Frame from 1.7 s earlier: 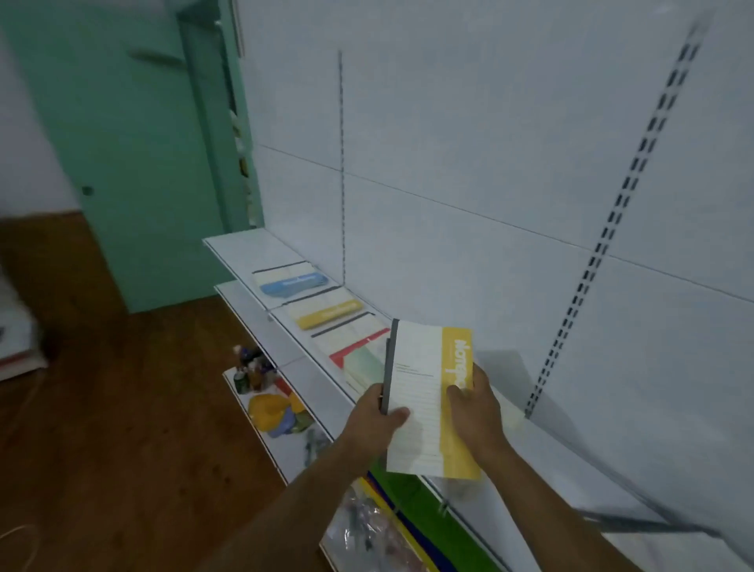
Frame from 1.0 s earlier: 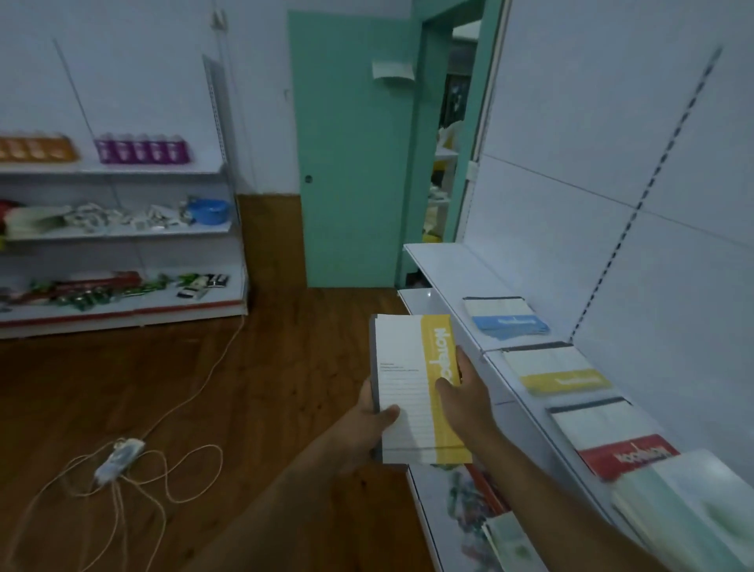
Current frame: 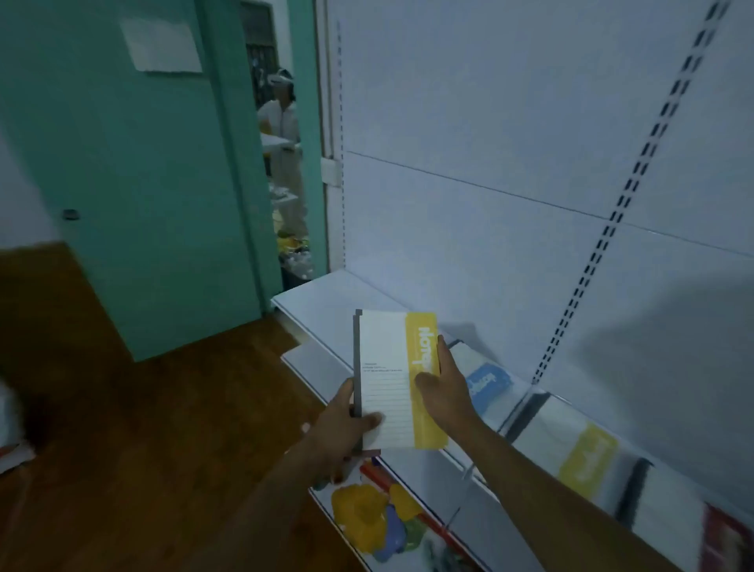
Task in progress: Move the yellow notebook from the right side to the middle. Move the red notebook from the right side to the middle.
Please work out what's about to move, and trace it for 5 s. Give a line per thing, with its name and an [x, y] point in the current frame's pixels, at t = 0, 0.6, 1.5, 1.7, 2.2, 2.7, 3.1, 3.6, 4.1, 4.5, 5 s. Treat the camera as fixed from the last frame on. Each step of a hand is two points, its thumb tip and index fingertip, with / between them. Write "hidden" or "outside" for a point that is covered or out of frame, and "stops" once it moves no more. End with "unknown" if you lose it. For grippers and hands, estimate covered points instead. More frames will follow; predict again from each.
white notebooks with yellow stripe: [398, 380] [560, 444] [548, 449] [551, 452] [569, 453] stops
left hand: [381, 411]/[371, 377] [519, 428]/[521, 410] [528, 437]/[532, 426] [526, 438]/[526, 439] outside unknown
right hand: [422, 375]/[433, 334] [587, 448]/[613, 437] [574, 454]/[586, 452] [574, 459]/[584, 456] outside unknown

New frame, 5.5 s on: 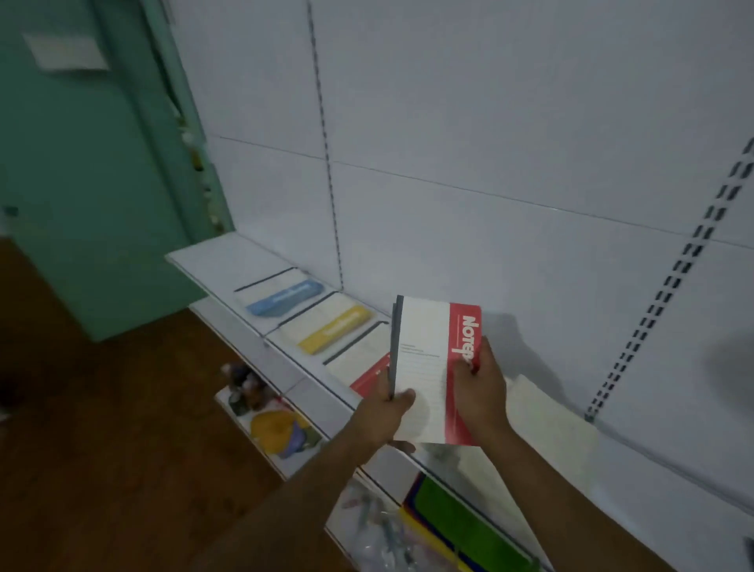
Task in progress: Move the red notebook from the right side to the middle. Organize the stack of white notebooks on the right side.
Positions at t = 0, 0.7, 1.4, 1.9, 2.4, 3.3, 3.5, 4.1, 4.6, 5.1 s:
white notebooks with red stripe: [435, 370] [140, 354] [277, 297] [364, 343] [364, 354] [375, 350] stops
left hand: [416, 388]/[408, 367] [108, 382]/[106, 373] [249, 301]/[250, 296] [337, 330]/[344, 316] [343, 345]/[354, 327] outside outside outside outside outside
right hand: [458, 352]/[459, 340] [145, 333]/[162, 315] [284, 281]/[292, 275] [375, 328]/[399, 325] [370, 350]/[391, 341] outside outside unknown

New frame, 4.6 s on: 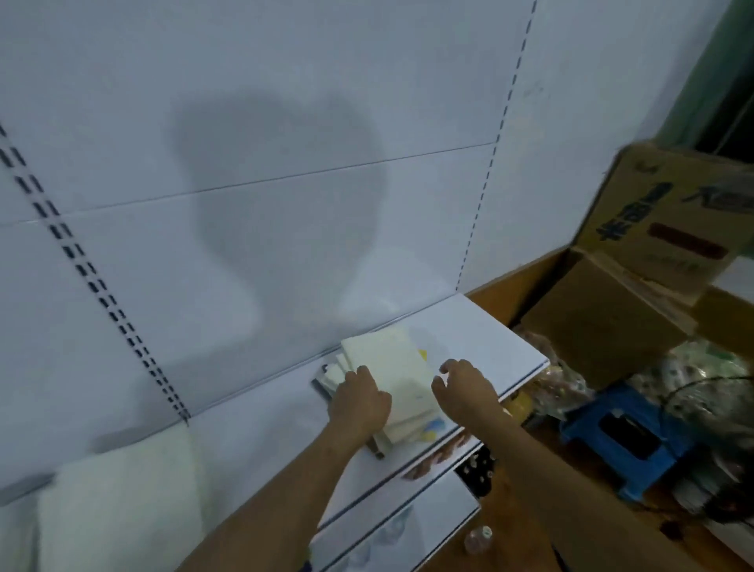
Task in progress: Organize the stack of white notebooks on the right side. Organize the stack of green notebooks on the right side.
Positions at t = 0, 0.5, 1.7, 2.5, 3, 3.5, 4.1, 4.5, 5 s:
stack of cream-white notebooks: [391, 375] [388, 379] [401, 371] [142, 522] [121, 541] [102, 543] stops
green illustrated notebooks: hidden hidden hidden [388, 388] [388, 388] [388, 388] [389, 390] [389, 402] [260, 436]
left hand: [380, 389]/[367, 378] [393, 400]/[376, 401] [407, 404]/[369, 362] outside outside [246, 475]/[228, 463] [404, 410]/[372, 414] [393, 419]/[364, 426] [220, 468]/[213, 471]
right hand: [437, 370]/[442, 362] [415, 381]/[432, 370] [424, 353]/[429, 356] [149, 527]/[171, 463] [125, 560]/[161, 503] [322, 418]/[331, 404] [412, 384]/[421, 370] [395, 384]/[404, 379] [270, 409]/[278, 395]

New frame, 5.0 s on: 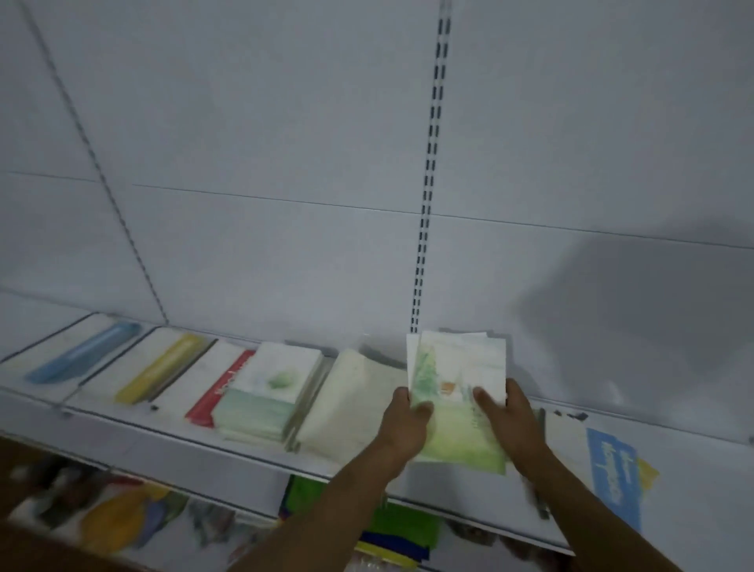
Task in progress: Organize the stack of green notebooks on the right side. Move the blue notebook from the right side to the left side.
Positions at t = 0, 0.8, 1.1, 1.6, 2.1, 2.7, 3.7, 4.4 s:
green illustrated notebooks: [458, 401] outside outside [150, 327] [257, 374] [267, 387] [270, 378] [270, 378]
left hand: [427, 401]/[421, 401] outside outside [107, 325]/[110, 324] [217, 361]/[218, 371] [235, 378]/[253, 349] [309, 392]/[314, 393] outside
right hand: [473, 389]/[483, 385] outside outside [159, 307]/[179, 296] [259, 360]/[282, 357] [277, 371]/[293, 361] [343, 401]/[364, 398] outside

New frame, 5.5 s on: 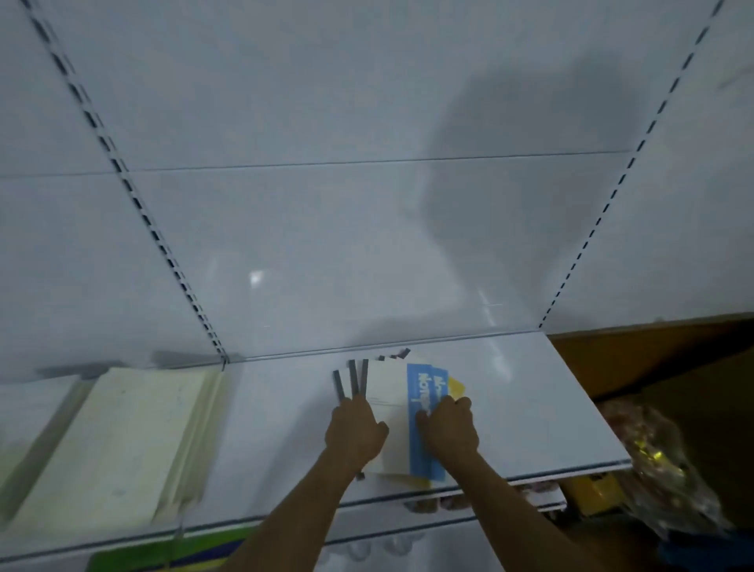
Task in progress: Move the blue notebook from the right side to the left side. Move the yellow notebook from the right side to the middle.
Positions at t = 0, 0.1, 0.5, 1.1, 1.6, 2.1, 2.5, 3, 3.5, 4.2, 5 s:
white notebooks with blue stripe: [401, 418] [403, 421] [392, 417] outside hidden hidden hidden outside outside outside outside
left hand: [383, 421]/[364, 409] [383, 428]/[366, 411] [368, 429]/[359, 426] outside unknown
right hand: [420, 407]/[441, 407] [415, 411]/[442, 411] [412, 393]/[421, 394] outside outside unknown

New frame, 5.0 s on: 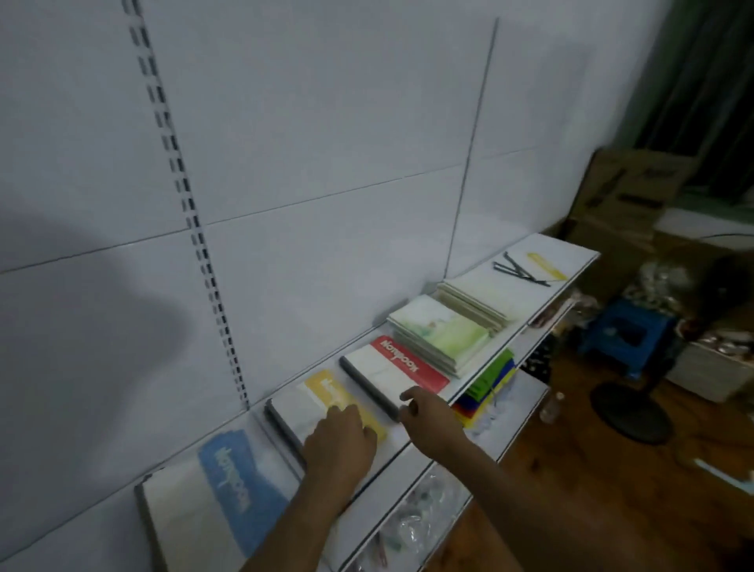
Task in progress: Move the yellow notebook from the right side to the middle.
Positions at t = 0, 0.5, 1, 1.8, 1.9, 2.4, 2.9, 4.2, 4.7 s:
white notebooks with yellow stripe: [534, 265] [534, 265] [534, 265] [534, 265] [534, 265] [542, 265] [540, 270] [568, 435] outside
left hand: [367, 421]/[356, 423] [629, 380]/[616, 381] [699, 319]/[684, 310] [637, 254]/[627, 256] [615, 251]/[604, 252] [546, 262]/[531, 263] [549, 271]/[526, 268] [644, 433]/[646, 454] outside
right hand: [402, 404]/[401, 399] [682, 371]/[681, 374] [727, 307]/[726, 315] [659, 256]/[662, 261] [636, 251]/[642, 254] [561, 258]/[561, 264] [552, 261]/[556, 265] [574, 394]/[553, 394] outside

